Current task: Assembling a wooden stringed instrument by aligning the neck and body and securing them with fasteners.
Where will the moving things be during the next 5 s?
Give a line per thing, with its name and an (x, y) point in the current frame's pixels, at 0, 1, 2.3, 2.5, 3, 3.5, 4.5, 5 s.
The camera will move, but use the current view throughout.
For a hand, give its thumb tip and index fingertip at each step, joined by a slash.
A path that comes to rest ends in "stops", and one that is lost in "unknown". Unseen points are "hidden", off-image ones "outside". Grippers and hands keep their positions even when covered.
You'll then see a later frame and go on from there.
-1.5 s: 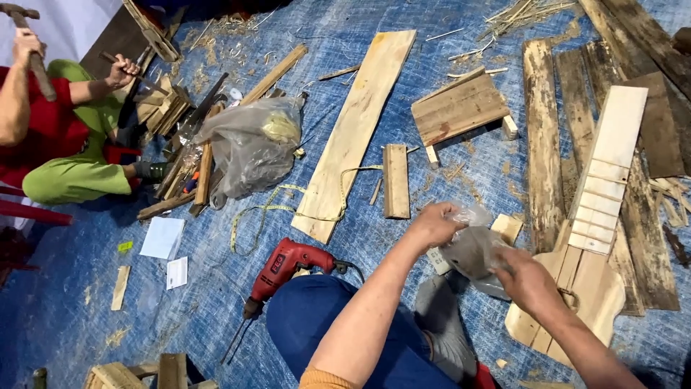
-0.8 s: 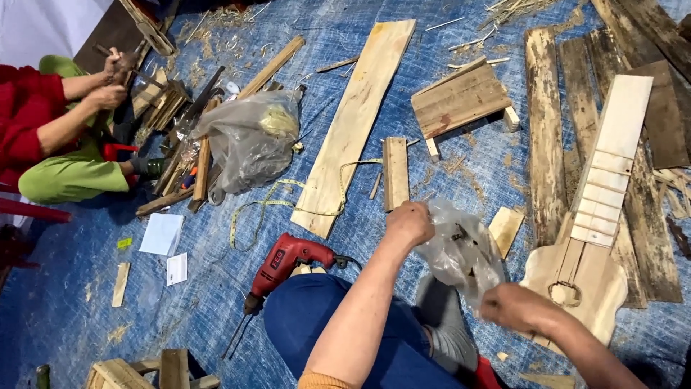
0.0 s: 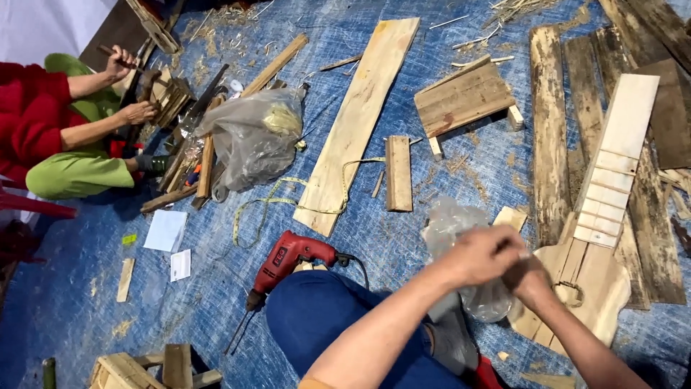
small clear plastic bag of nails: (466, 257) (477, 263) (478, 263) (477, 265) (478, 264) (479, 265) (486, 266) (468, 262)
left hand: (511, 252)/(509, 245) (458, 268)/(454, 270) (479, 255)/(484, 247) (497, 269)/(497, 267) (474, 278)/(480, 267) (477, 264)/(474, 259) (447, 243)/(454, 219) (478, 274)/(480, 276)
right hand: (497, 260)/(498, 258) (534, 266)/(527, 262) (539, 277)/(533, 280) (538, 280)/(534, 283) (542, 282)/(538, 286) (539, 283)/(538, 289) (541, 265)/(541, 274) (504, 272)/(503, 267)

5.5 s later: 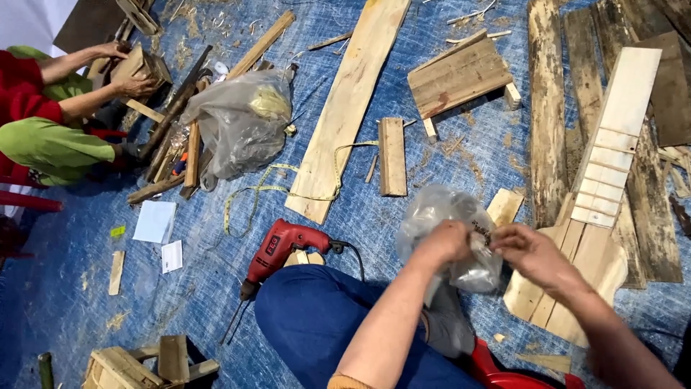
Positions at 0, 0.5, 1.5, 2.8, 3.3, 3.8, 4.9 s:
small clear plastic bag of nails: (453, 238) (479, 237) (461, 240) (459, 227) (456, 231) (451, 238) (452, 239)
left hand: (464, 258)/(470, 247) (459, 243)/(466, 193) (428, 216)/(431, 220) (443, 220)/(444, 219) (439, 219)/(441, 222) (437, 217)/(438, 219) (435, 216)/(436, 219)
right hand: (498, 253)/(493, 234) (504, 256)/(502, 247) (486, 282)/(488, 290) (453, 263)/(456, 255) (441, 265)/(451, 267) (474, 259)/(463, 247) (466, 246)/(467, 248)

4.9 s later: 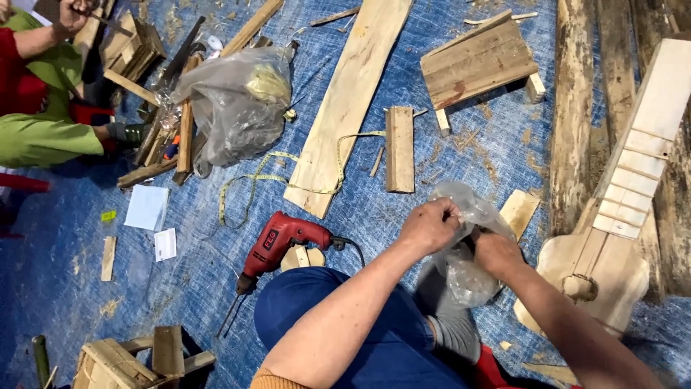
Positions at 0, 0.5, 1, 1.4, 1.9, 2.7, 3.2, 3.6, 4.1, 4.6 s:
left hand: (455, 221)/(455, 223) (456, 222)/(456, 225) (456, 226)/(456, 229) (461, 228)/(459, 230) (459, 227)/(458, 230) (455, 207)/(457, 210) (457, 211)/(460, 214) (457, 208)/(458, 211) (462, 214)/(463, 217) (465, 217)/(465, 219)
right hand: (480, 247)/(480, 248) (497, 263)/(489, 259) (465, 283)/(459, 275) (491, 265)/(490, 258) (470, 279)/(468, 271) (481, 247)/(476, 235) (482, 240)/(484, 241) (478, 261)/(473, 248) (489, 254)/(489, 243) (492, 241)/(490, 242)

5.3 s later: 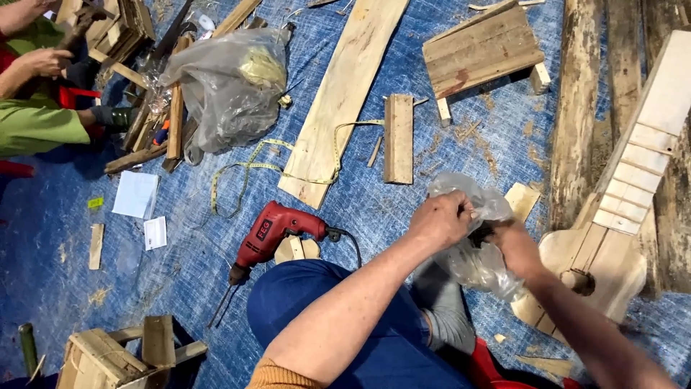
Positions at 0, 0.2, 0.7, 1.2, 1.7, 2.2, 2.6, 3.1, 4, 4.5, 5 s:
right hand: (492, 244)/(495, 248) (468, 273)/(463, 266) (494, 246)/(496, 248) (463, 273)/(458, 266) (480, 271)/(472, 259) (494, 266)/(487, 254) (472, 272)/(462, 263) (472, 267)/(469, 263) (488, 258)/(492, 255) (493, 257)/(488, 247) (489, 249)/(486, 248)

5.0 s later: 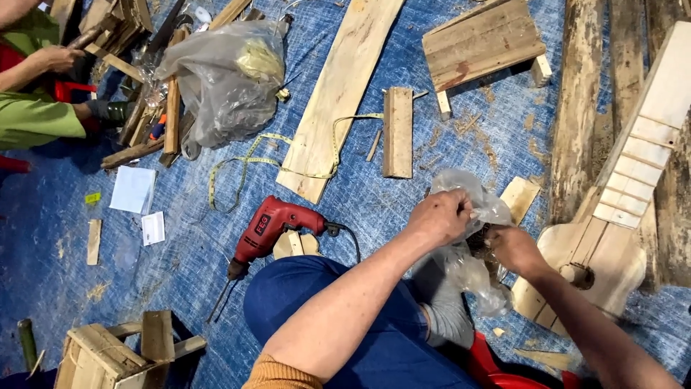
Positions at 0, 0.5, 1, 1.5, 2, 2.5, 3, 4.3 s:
small clear plastic bag of nails: (473, 240) (474, 240) (478, 240) (477, 238) (475, 239) (492, 234) (478, 221) (354, 213)
left hand: (466, 215)/(463, 216) (468, 216)/(465, 217) (466, 215)/(465, 214) (470, 209)/(470, 210) (475, 205)/(473, 208) (502, 233)/(502, 239) (472, 192)/(474, 199) (334, 182)/(332, 182)
right hand: (489, 243)/(487, 242) (494, 239)/(493, 237) (498, 228)/(495, 231) (484, 285)/(481, 271) (482, 293)/(467, 267) (482, 246)/(489, 237) (486, 250)/(491, 236) (515, 232)/(515, 225)

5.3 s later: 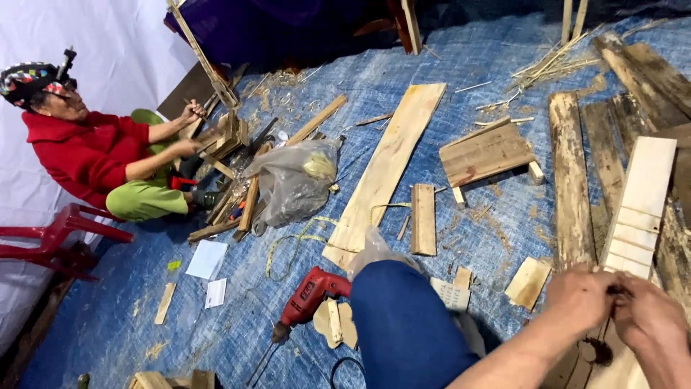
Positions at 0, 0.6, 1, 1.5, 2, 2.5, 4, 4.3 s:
pinch of small metal nails: hidden hidden hidden (636, 299) (640, 300) (646, 307) (627, 315) (628, 315)
left hand: (612, 287)/(619, 282) (638, 298)/(630, 300) (631, 304)/(625, 308) (628, 291)/(635, 292) (632, 296)/(638, 298) (643, 310)/(637, 311) (617, 315)/(621, 320) (615, 314)/(620, 317)
right hand: (630, 278)/(618, 272) (660, 297)/(656, 286) (666, 300)/(658, 293) (650, 309)/(644, 292) (653, 314)/(651, 294) (652, 320)/(651, 301) (632, 332)/(631, 317) (634, 333)/(632, 324)

